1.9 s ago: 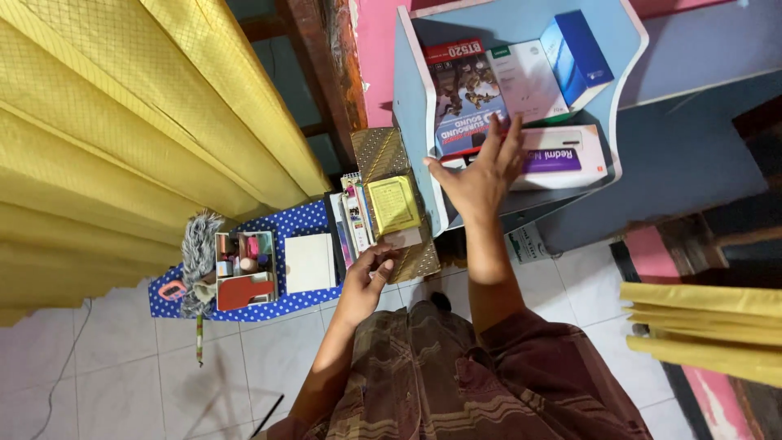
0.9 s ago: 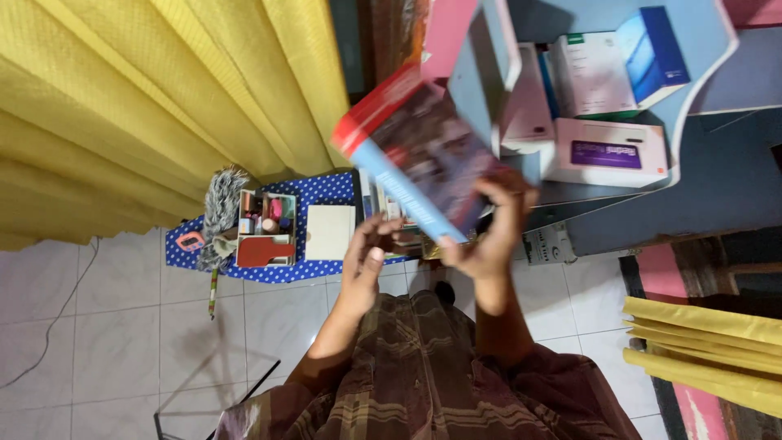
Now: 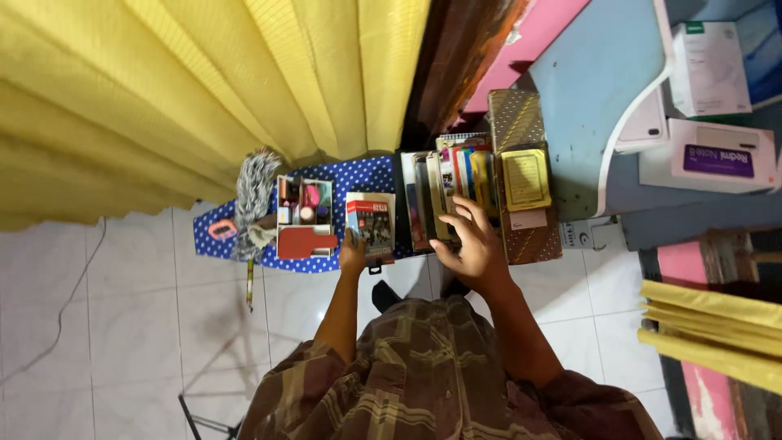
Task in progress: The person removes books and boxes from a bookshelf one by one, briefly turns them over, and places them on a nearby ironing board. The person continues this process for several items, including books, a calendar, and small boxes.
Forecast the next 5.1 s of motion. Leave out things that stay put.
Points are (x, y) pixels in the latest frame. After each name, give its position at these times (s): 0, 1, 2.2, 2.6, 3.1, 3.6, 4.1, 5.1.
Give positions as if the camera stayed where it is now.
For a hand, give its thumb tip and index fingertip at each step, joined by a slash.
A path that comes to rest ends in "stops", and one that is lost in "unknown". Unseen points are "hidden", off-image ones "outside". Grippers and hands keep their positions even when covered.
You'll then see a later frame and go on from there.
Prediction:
white and purple Redmi Note 8 box: (715, 159) (715, 159) (691, 168) (720, 180) (572, 229) (382, 210) (365, 222) (422, 228)
left hand: (367, 231)/(347, 216) (396, 239)/(397, 228) (667, 213)/(633, 169) (668, 237)/(649, 191) (505, 256)/(472, 213) (367, 239)/(352, 234) (364, 240)/(363, 240) (509, 233)/(505, 218)
right hand: (432, 242)/(442, 215) (413, 246)/(419, 221) (737, 185)/(759, 176) (762, 196)/(766, 186) (619, 224)/(633, 192) (473, 225)/(482, 193) (459, 246)/(467, 209) (592, 139)/(610, 110)

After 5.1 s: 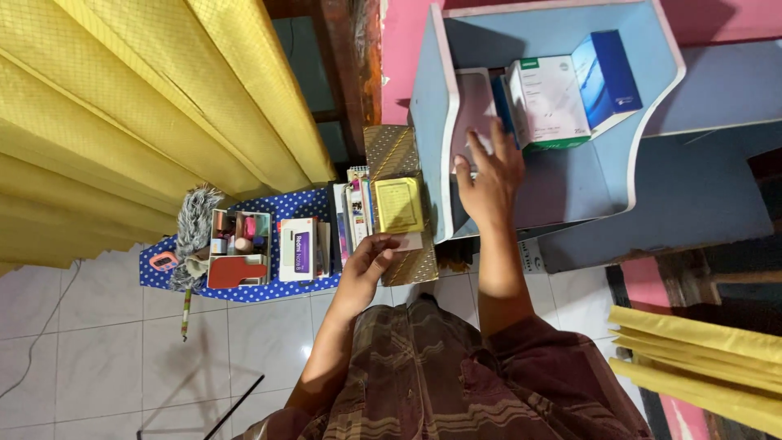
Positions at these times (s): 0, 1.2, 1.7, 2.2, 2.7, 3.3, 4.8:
white iPhone box: (474, 112) (465, 192) (262, 246) (295, 259) (293, 243) stops
white and green Ugreen box: (547, 101) (547, 101) (547, 101) (547, 101) (547, 101) (547, 101) (440, 164)
left hand: (388, 253)/(392, 238) (396, 268)/(406, 241) (270, 256)/(274, 241) (292, 257)/(287, 249) (296, 238)/(283, 227) (374, 261)/(363, 224) (368, 247)/(380, 219)
right hand: (459, 160)/(469, 133) (469, 252)/(501, 214) (287, 306)/(282, 258) (297, 286)/(302, 246) (311, 272)/(319, 237) (444, 210)/(456, 188) (481, 238)/(536, 158)

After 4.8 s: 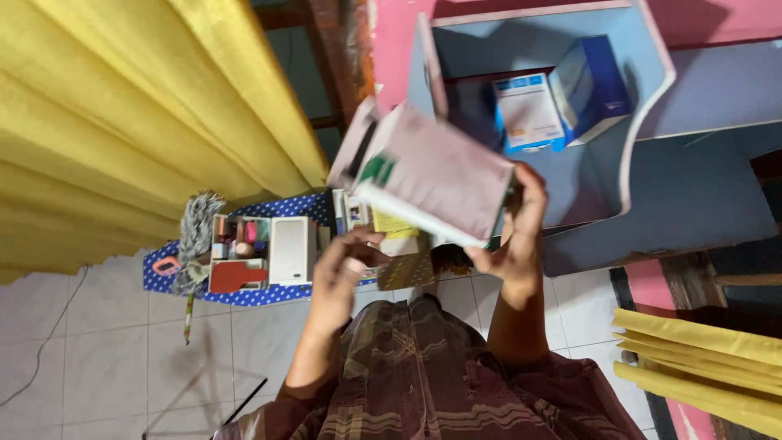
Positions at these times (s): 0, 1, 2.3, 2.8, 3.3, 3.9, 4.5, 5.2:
white and green Ugreen box: (428, 175) (272, 262) stops
dark blue box: (590, 89) (590, 89) (590, 89) (590, 89) (590, 89) (548, 99) (533, 106) (237, 251)
small white and light blue box: (528, 112) (528, 112) (528, 112) (506, 121) (483, 139) stops
left hand: (357, 257)/(371, 229) (264, 276)/(256, 273) (413, 298)/(407, 257) (441, 293)/(428, 250) (413, 299)/(403, 255) (412, 305)/(404, 260) (417, 310)/(408, 264) (240, 290)/(232, 267)
right hand: (469, 248)/(522, 168) (284, 278)/(277, 220) (477, 187)/(514, 167) (473, 164)/(511, 143) (515, 146)/(572, 121) (525, 148)/(579, 128) (524, 149)/(548, 135) (299, 273)/(303, 240)

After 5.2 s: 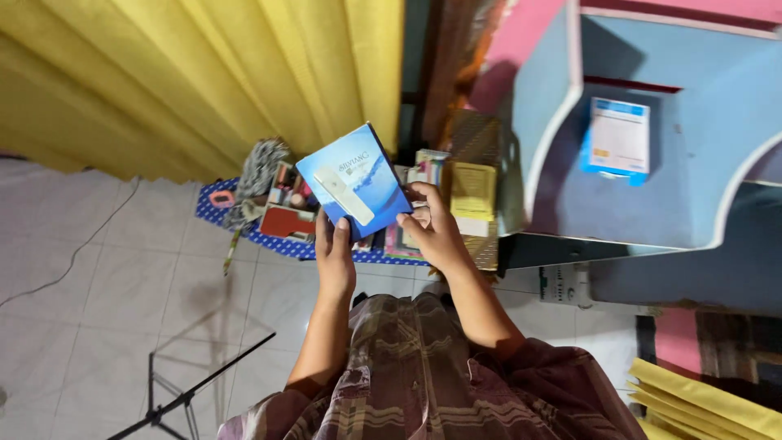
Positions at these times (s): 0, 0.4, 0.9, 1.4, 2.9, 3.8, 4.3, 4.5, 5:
dark blue box: (354, 181) (335, 213) (343, 199) (349, 192) stops
small white and light blue box: (617, 138) (617, 138) (617, 138) (617, 138) (702, 127) (340, 208) (342, 201) stops
left hand: (343, 221)/(333, 199) (314, 229)/(314, 223) (328, 199)/(324, 202) (378, 209)/(373, 192) (470, 251)/(463, 223) (318, 212)/(319, 205) (327, 202)/(313, 192) (335, 215)/(315, 198) (349, 227)/(348, 214)
right hand: (402, 219)/(411, 189) (368, 220)/(376, 195) (391, 213)/(402, 193) (425, 201)/(423, 190) (654, 179)/(699, 165) (360, 230)/(373, 199) stops

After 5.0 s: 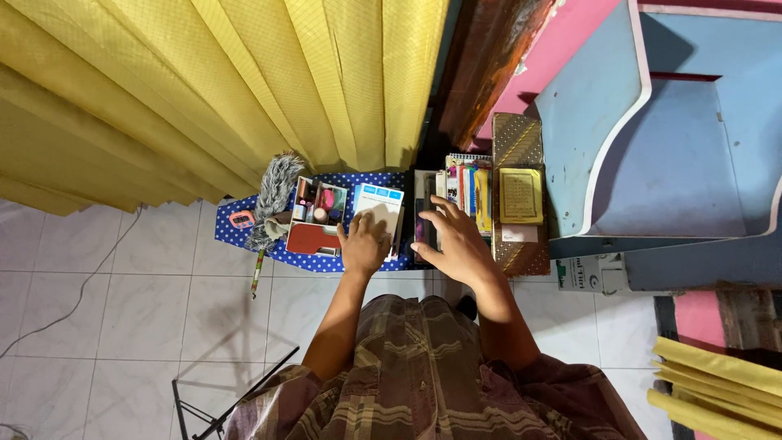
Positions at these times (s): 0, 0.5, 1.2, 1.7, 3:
left hand: (387, 237)/(384, 224) (385, 248)/(383, 241) (417, 276)/(412, 282) (458, 324)/(449, 332) outside
right hand: (414, 248)/(425, 214) (419, 257)/(429, 226) (446, 279)/(450, 255) (514, 313)/(509, 301) (255, 336)/(261, 327)

